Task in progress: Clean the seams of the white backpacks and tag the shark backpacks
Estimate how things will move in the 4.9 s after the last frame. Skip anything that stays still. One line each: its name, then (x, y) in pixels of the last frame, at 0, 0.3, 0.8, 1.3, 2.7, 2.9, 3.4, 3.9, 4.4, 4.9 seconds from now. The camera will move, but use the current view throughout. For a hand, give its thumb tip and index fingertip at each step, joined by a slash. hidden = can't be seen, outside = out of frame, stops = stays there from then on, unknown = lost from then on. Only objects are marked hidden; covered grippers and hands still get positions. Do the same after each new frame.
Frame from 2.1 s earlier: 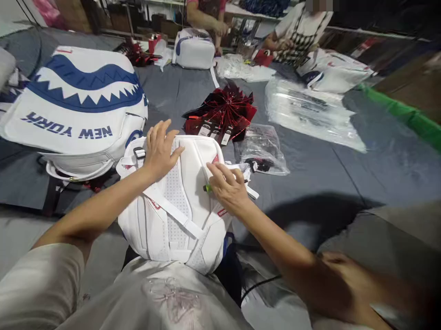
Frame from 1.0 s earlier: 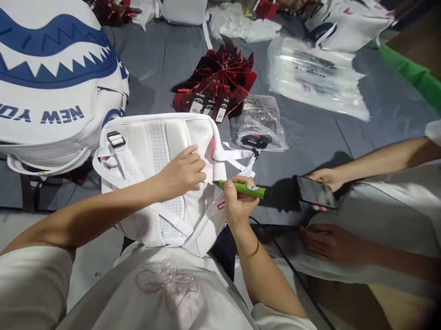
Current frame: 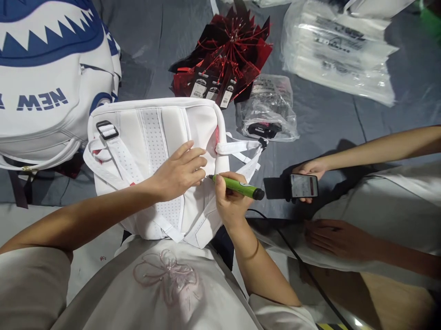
white backpack: (158, 171) (159, 170) (159, 173) (158, 166) (152, 281) (169, 260) (187, 228) (188, 221) (186, 215) (182, 213)
green pen-shaped seam tool: (237, 187) (239, 185) (237, 184) (244, 185) (194, 275) (190, 249) (190, 228) (192, 201) (191, 196) (189, 137)
left hand: (202, 176)/(198, 175) (203, 176)/(199, 175) (201, 176)/(198, 174) (201, 178)/(198, 179) (147, 232)/(128, 229) (151, 225)/(156, 215) (170, 176)/(187, 134) (168, 169)/(189, 139) (166, 164)/(188, 139) (168, 163)/(180, 137)
right hand: (218, 178)/(218, 178) (219, 177)/(219, 178) (217, 175)/(217, 177) (222, 178)/(221, 177) (176, 247)/(143, 250) (173, 221)/(153, 226) (171, 230)/(167, 211) (181, 198)/(175, 189) (183, 194)/(172, 182) (172, 160)/(178, 132)

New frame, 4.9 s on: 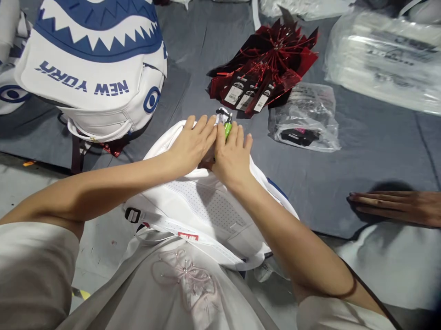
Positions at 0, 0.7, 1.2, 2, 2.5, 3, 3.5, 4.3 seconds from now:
green pen-shaped seam tool: (227, 130) (226, 147) (226, 165) (221, 172) (215, 170) stops
left hand: (204, 151)/(220, 128) (200, 150)/(220, 128) (202, 149)/(217, 125) (204, 145)/(217, 125) (200, 145)/(216, 125) (201, 147)/(217, 125) (200, 146)/(216, 126) (198, 144)/(216, 126)
right hand: (207, 150)/(218, 125) (214, 154)/(223, 128) (213, 164)/(210, 163) (210, 171)/(202, 168) (211, 172)/(200, 168) (210, 170)/(202, 168) stops

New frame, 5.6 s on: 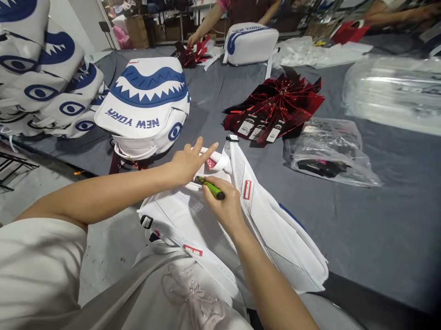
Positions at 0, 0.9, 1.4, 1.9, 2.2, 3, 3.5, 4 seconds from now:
white backpack: (227, 229) (196, 185) (189, 176) (195, 199) (221, 237) (225, 221) stops
green pen-shaped seam tool: (211, 188) hidden hidden (205, 194) (201, 191) (207, 183) stops
left hand: (190, 178)/(215, 145) (197, 175)/(217, 148) (209, 167)/(217, 148) (193, 181)/(204, 147) (189, 180)/(204, 146) (186, 170)/(207, 147) stops

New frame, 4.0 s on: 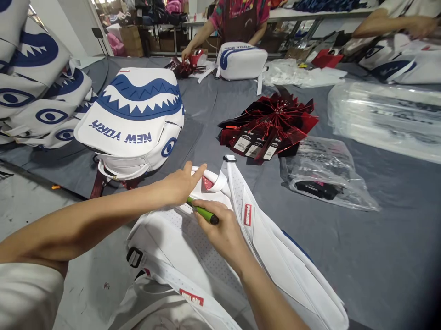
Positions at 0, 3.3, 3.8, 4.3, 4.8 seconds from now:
white backpack: (227, 257) (205, 172) (208, 170) (219, 266) (225, 261)
green pen-shaped seam tool: (203, 212) hidden hidden (212, 226) (215, 215)
left hand: (181, 195)/(204, 166) (208, 192)/(208, 167) (205, 187)/(211, 162) (182, 193)/(202, 167) (181, 193)/(203, 166)

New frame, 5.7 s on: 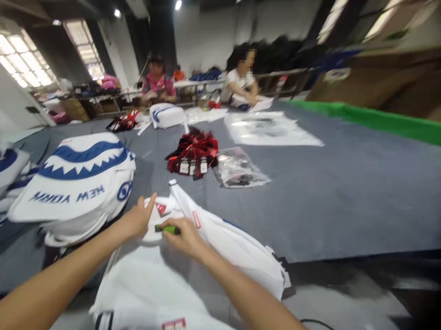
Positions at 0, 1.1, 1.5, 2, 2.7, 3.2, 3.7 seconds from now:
white backpack: (186, 270) (190, 263) (192, 240) (186, 233) (183, 246) (185, 269) (188, 261)
green pen-shaped seam tool: (168, 229) (179, 223) (268, 183) stops
right hand: (168, 234)/(159, 230) (169, 226)/(167, 227) (254, 194)/(247, 188) (246, 184)/(243, 185) (249, 185)/(250, 189) (259, 187)/(256, 187) (243, 191)/(239, 193)

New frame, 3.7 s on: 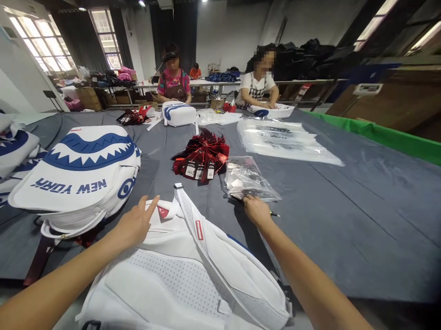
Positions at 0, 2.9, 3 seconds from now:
white backpack: (183, 273) (195, 296) (160, 290)
green pen-shaped seam tool: (271, 214) outside hidden
left hand: (144, 222)/(157, 198) (77, 288)/(132, 246) unknown
right hand: (248, 204)/(244, 206) outside/(222, 305) (212, 301)/(209, 270)

